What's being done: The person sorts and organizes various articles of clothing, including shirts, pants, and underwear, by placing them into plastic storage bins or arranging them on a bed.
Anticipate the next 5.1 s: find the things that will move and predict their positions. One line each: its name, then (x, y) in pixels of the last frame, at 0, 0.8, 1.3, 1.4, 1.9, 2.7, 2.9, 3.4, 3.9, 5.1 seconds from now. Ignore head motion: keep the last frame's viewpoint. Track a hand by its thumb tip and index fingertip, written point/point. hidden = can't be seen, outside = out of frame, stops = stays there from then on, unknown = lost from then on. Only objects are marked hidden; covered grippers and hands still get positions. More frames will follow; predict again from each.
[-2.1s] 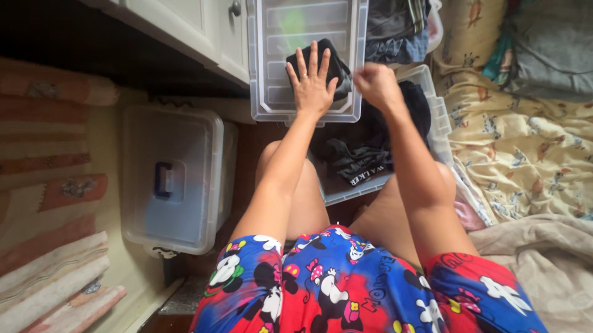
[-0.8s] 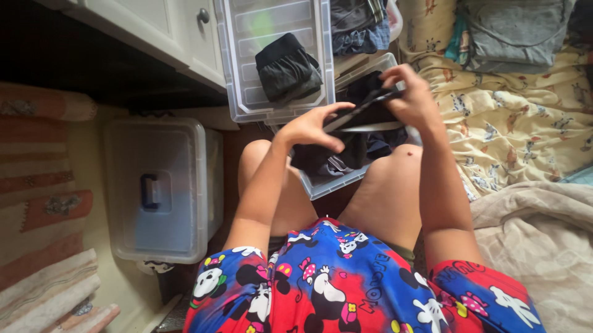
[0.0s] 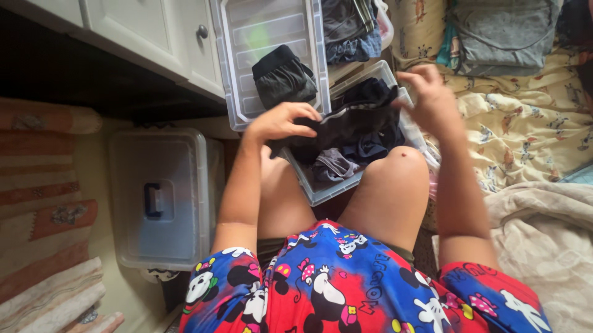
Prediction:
black underwear with lettered waistband: (345, 125) (339, 133) (348, 137) (350, 137) (346, 112) (326, 124) (323, 124) (268, 71) (284, 69) (287, 72)
left hand: (313, 136)/(316, 122) (319, 128)/(322, 120) (332, 129)/(331, 123) (342, 137)/(331, 125) (322, 109)/(310, 94) (290, 126)/(321, 114) (307, 132)/(318, 119) (250, 75)/(234, 64) (272, 79)/(252, 71) (334, 180)/(328, 167)
right hand: (396, 111)/(402, 81) (364, 145)/(374, 138) (371, 136)/(381, 121) (367, 132)/(377, 120) (353, 111)/(355, 94) (336, 114)/(344, 102) (333, 112)/(341, 87) (279, 62)/(281, 41) (316, 71)/(318, 62) (345, 147)/(339, 147)

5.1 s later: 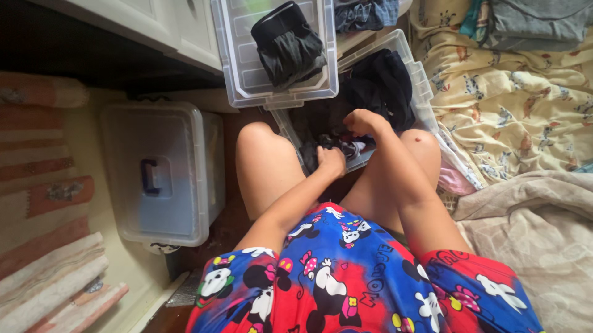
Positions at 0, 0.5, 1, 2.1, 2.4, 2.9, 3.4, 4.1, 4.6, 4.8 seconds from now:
black folded garment: (335, 125) (343, 125) (366, 128) (443, 119) (537, 113) outside (572, 117) (552, 111) stops
left hand: (338, 165)/(333, 151) (314, 125)/(328, 105) (352, 118)/(351, 95) (425, 129)/(439, 90) (497, 78)/(508, 57) (511, 121)/(539, 117) (550, 85)/(581, 64) (370, 109)/(372, 106) (338, 158)/(342, 145) (341, 145)/(339, 139)
right hand: (351, 131)/(346, 129) (356, 97)/(346, 107) (361, 113)/(351, 101) (427, 114)/(425, 97) (588, 90)/(589, 99) (576, 189)/(581, 171) outside (476, 101)/(506, 78) (395, 106)/(393, 96) (388, 117)/(385, 108)

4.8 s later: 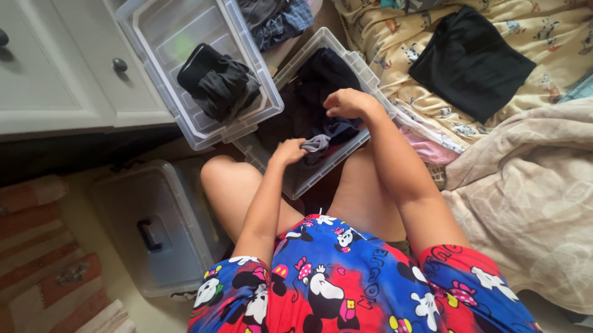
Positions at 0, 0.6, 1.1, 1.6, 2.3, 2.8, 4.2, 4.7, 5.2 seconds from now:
lavender-gray shirt: (315, 146) (314, 133) (307, 93) (316, 88) (336, 116) (333, 85) (357, 37) (373, 51) (346, 33)
left hand: (308, 153)/(306, 147) (308, 153)/(307, 136) (306, 98)/(304, 83) (299, 97)/(303, 90) (325, 115)/(311, 86) (317, 79)/(314, 69) (297, 2)/outside (330, 7)/outside (277, 33)/(332, 31)
right hand: (330, 117)/(327, 109) (328, 106)/(326, 101) (328, 87)/(320, 69) (327, 73)/(333, 65) (328, 100)/(325, 90) (341, 72)/(343, 62) outside (430, 45)/(435, 31) outside

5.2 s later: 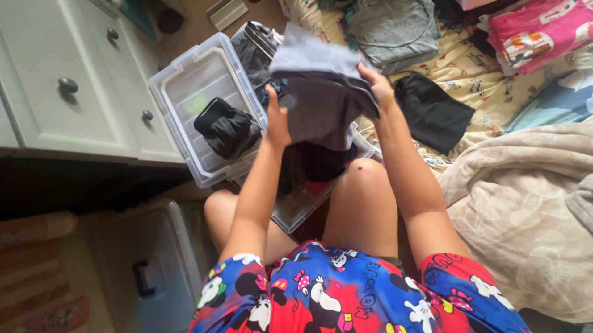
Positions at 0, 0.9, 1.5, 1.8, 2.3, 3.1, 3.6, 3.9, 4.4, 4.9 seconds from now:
lavender-gray shirt: (322, 88) (315, 116) (370, 74) (427, 70) (487, 70) (420, 108) (436, 93) (448, 65) outside (414, 37)
left hand: (267, 85)/(310, 85) (277, 71)/(307, 79) (330, 45)/(337, 38) (398, 17)/(403, 14) (424, 74)/(435, 59) (393, 88)/(381, 74) (404, 104)/(403, 100) (414, 54)/(418, 47) (325, 110)/(331, 107) (299, 146)/(302, 145)
right hand: (362, 61)/(348, 62) (343, 95)/(335, 99) (407, 60)/(406, 54) (479, 38)/(477, 35) (484, 126)/(484, 128) (447, 118)/(456, 122) (398, 127)/(421, 85) (453, 73)/(442, 78) (440, 5)/outside (399, 42)/(445, 23)

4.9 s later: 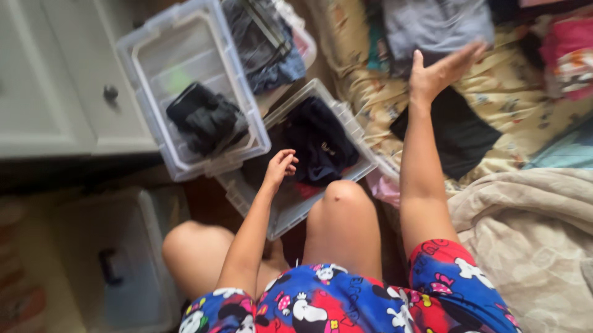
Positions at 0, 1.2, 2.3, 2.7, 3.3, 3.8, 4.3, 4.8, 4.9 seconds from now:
navy drawstring shorts: (320, 143) (321, 171) (297, 157) (267, 183) (311, 174) (437, 163) outside (525, 175) (525, 175)
left hand: (290, 155)/(294, 152) (329, 155)/(313, 132) (298, 144)/(304, 150) (291, 140)/(302, 144) (297, 137)/(314, 137) (350, 129)/(376, 138) (377, 138)/(396, 144) (296, 163)/(306, 161) (291, 169)/(298, 168)
right hand: (419, 54)/(477, 44) (315, 159)/(327, 120) (299, 239)/(277, 200) (284, 261)/(258, 231) (355, 167)/(389, 121) (459, 171)/(466, 149) outside (548, 161)/outside (478, 132)/(498, 119)

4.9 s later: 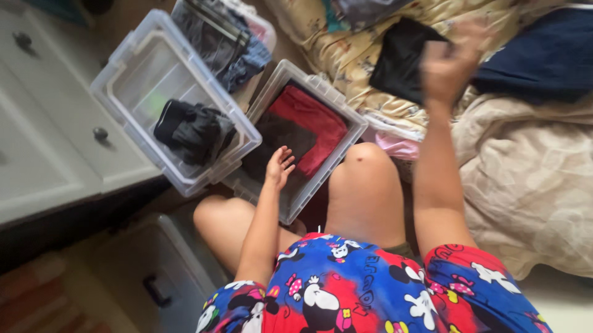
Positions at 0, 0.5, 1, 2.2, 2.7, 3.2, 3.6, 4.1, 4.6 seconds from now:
dark gray underwear: (278, 141) (278, 141) (269, 146) (300, 131) (289, 121) (284, 143) (266, 143) (269, 128) (275, 119)
left hand: (279, 148)/(286, 145) (273, 161)/(279, 166) (279, 149)/(267, 149) (304, 144)/(278, 119) (288, 140)/(275, 118) (267, 142)/(269, 134) (222, 142)/(224, 134) (210, 133)/(214, 130) (219, 116)/(215, 108)
right hand: (441, 48)/(455, 27) (314, 133)/(308, 128) (306, 131)/(297, 120) (317, 119)/(307, 119) (326, 97)/(312, 78) (333, 139)/(319, 119) (344, 112)/(344, 97) (352, 90)/(361, 83) (357, 68)/(363, 57)

